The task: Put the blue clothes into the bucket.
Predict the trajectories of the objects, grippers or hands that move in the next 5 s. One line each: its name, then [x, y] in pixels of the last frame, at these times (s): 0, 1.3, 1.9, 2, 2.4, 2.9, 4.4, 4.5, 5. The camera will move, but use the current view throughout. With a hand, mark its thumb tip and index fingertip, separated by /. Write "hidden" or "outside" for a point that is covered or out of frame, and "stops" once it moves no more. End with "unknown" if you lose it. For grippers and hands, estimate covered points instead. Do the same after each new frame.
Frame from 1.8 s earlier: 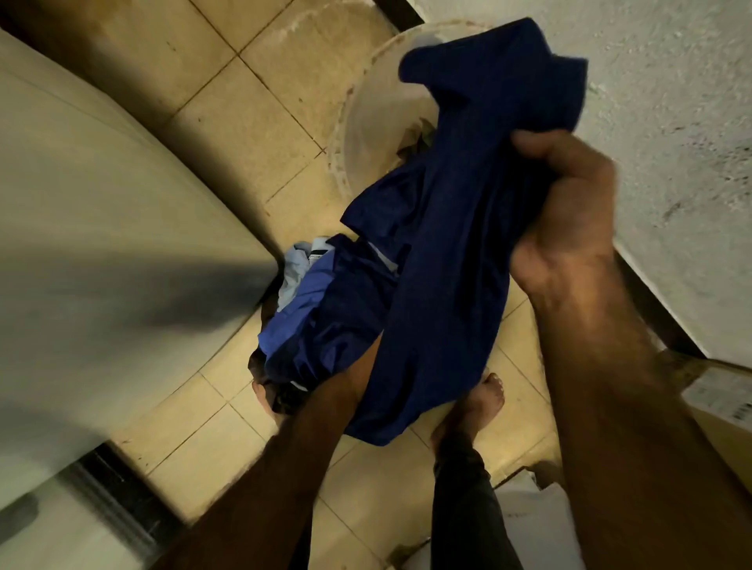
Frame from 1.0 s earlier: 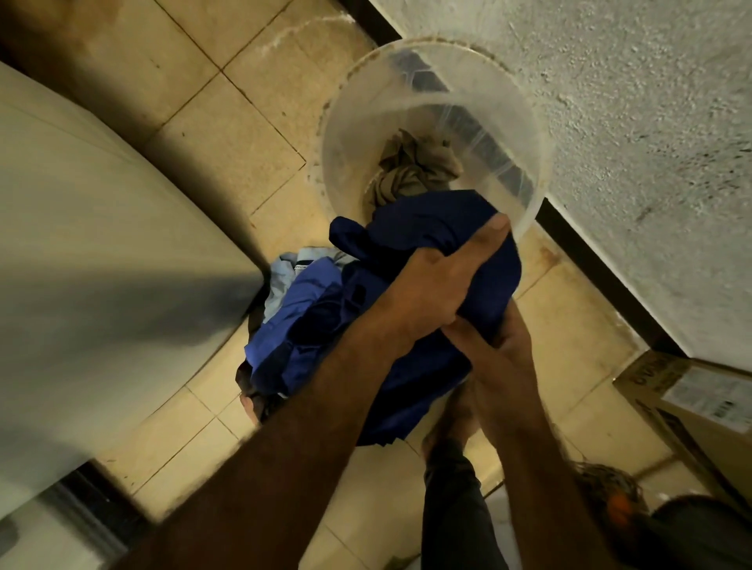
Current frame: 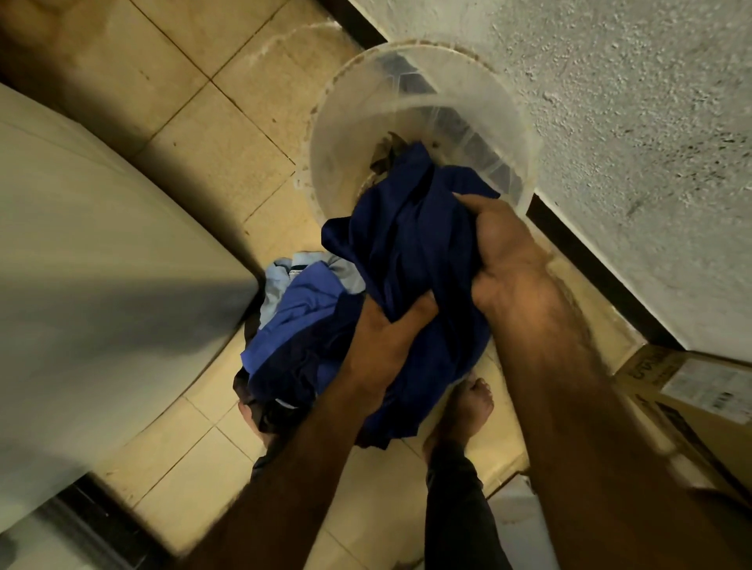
navy curtain with metal eyelets: [423, 270] [480, 300] [476, 335] [479, 336] [468, 295] [458, 250] [414, 251] [414, 252] [424, 248]
left hand: [442, 297]/[419, 266] [410, 198]/[410, 206] [371, 240]/[369, 262] [370, 219]/[370, 240] [383, 171]/[377, 189] [445, 296]/[454, 285] [388, 256]/[414, 263] [389, 256]/[413, 263] [400, 207]/[413, 233]
right hand: [437, 198]/[421, 202] [594, 318]/[523, 267] [580, 328]/[520, 290] [569, 323]/[512, 290] [550, 239]/[508, 212] [499, 145]/[466, 170] [413, 179]/[424, 194] [421, 183]/[423, 199] [443, 279]/[435, 269]

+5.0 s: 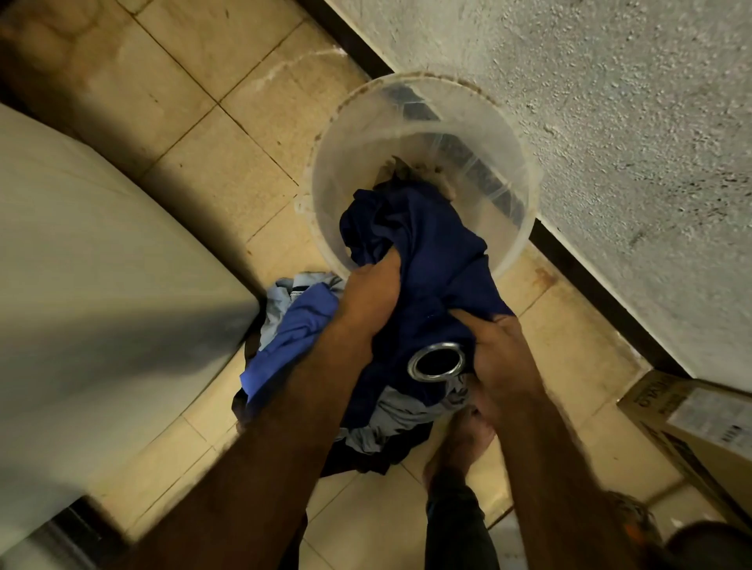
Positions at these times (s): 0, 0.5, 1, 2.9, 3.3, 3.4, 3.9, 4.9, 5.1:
navy curtain with metal eyelets: [423, 282] [428, 311] [407, 321] [388, 335] [397, 340] [404, 329] [417, 344] [416, 315] [414, 292]
left hand: [399, 243]/[412, 265] [407, 325]/[425, 325] [389, 403]/[390, 415] [351, 364]/[417, 369] [413, 383]/[398, 355] [417, 350]/[409, 325] [447, 231]/[419, 245] [421, 245]/[424, 259] [382, 266]/[421, 278]
right hand: [441, 315]/[434, 303] [484, 305]/[466, 301] [420, 359]/[433, 361] [409, 272]/[394, 271] [455, 255]/[458, 290] [480, 283]/[485, 312] [478, 340]/[449, 313] [419, 351]/[413, 333] [412, 318]/[422, 294]

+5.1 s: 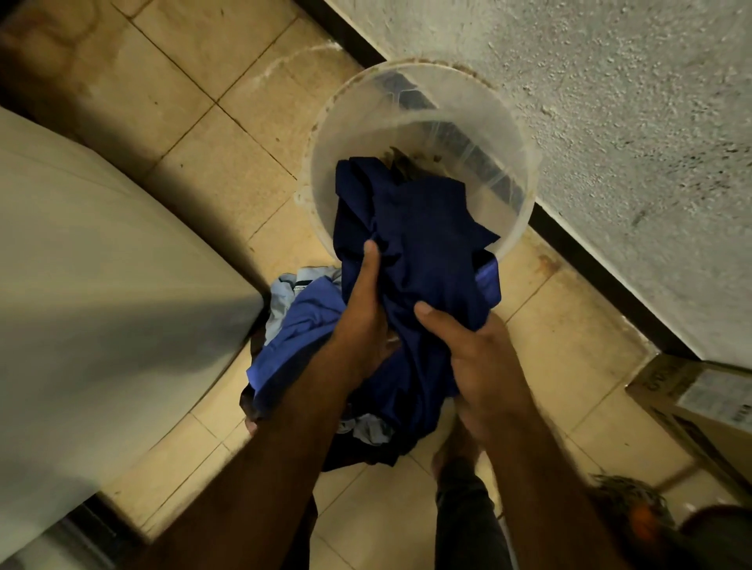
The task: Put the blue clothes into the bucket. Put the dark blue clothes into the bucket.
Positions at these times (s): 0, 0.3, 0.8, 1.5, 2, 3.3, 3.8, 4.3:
navy curtain with metal eyelets: [414, 270] [403, 242] [409, 223] [383, 192] stops
navy, blue and pale blue shirt: [296, 329] [296, 329] [296, 329] [296, 329] [296, 329] [314, 312] [379, 242] [375, 279]
left hand: [382, 249]/[422, 262] [374, 306]/[430, 330] [380, 291]/[372, 303] [365, 218]/[375, 224] [358, 371]/[345, 360] [336, 344]/[327, 331] [407, 275]/[401, 248] [442, 328]/[397, 268]
right hand: [414, 298]/[424, 276] [448, 231]/[467, 224] [442, 288]/[451, 303] [462, 215]/[461, 212] [400, 336]/[404, 350] [402, 301]/[373, 305] [408, 278]/[401, 275] [451, 262]/[446, 264]

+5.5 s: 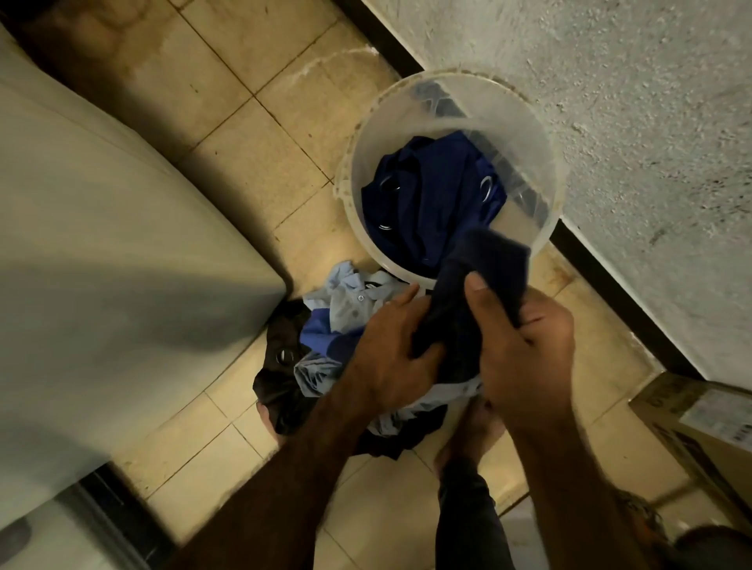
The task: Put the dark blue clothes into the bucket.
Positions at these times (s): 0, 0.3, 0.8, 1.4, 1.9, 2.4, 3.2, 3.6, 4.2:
navy, blue and pale blue shirt: [444, 308] [501, 266] [396, 273] [381, 247] [377, 239] [442, 215] [459, 300] [462, 287] [470, 247]
gray garment: [417, 405] [417, 405] [433, 351] [409, 352] [395, 359] [411, 377] stops
left hand: [447, 338]/[449, 313] [449, 297]/[459, 307] [377, 255]/[382, 258] [336, 230]/[363, 240] [320, 204]/[351, 226] [449, 214]/[446, 207] [448, 222]/[456, 238] [425, 251]/[433, 260] [453, 236]/[452, 262]
right hand: [473, 279]/[462, 295] [555, 207]/[539, 209] [460, 258]/[476, 267] [427, 294]/[439, 270] [421, 354]/[427, 358] [410, 263]/[422, 254] [465, 296]/[446, 292] [474, 259]/[456, 259] [468, 253]/[443, 262]

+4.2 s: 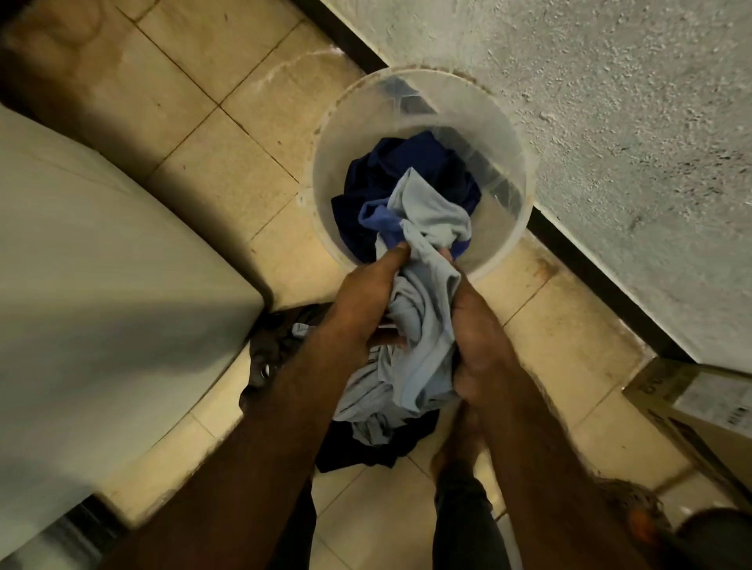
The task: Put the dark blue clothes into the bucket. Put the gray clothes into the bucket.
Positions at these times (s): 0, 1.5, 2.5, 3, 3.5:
navy, blue and pale blue shirt: [419, 259] [414, 182] stops
gray garment: [374, 402] [386, 371] [387, 351] [389, 332] [403, 317]
left hand: [413, 243]/[420, 267] [381, 333]/[383, 342] unknown
right hand: [431, 259]/[408, 270] [401, 355]/[411, 346] unknown

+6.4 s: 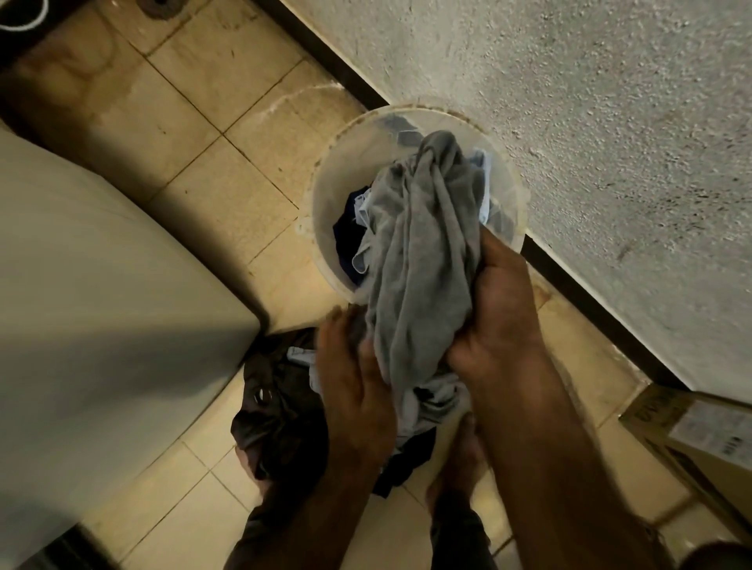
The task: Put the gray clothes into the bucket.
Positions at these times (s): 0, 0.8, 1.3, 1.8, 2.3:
gray garment: [421, 276] [406, 284] [412, 308] [415, 287] [417, 258]
left hand: [373, 333]/[375, 312] [422, 284]/[432, 277] [381, 287]/[384, 296] [417, 313]/[417, 296] [444, 272]/[429, 252]
right hand: [459, 227]/[407, 213] [436, 294]/[400, 316] unknown

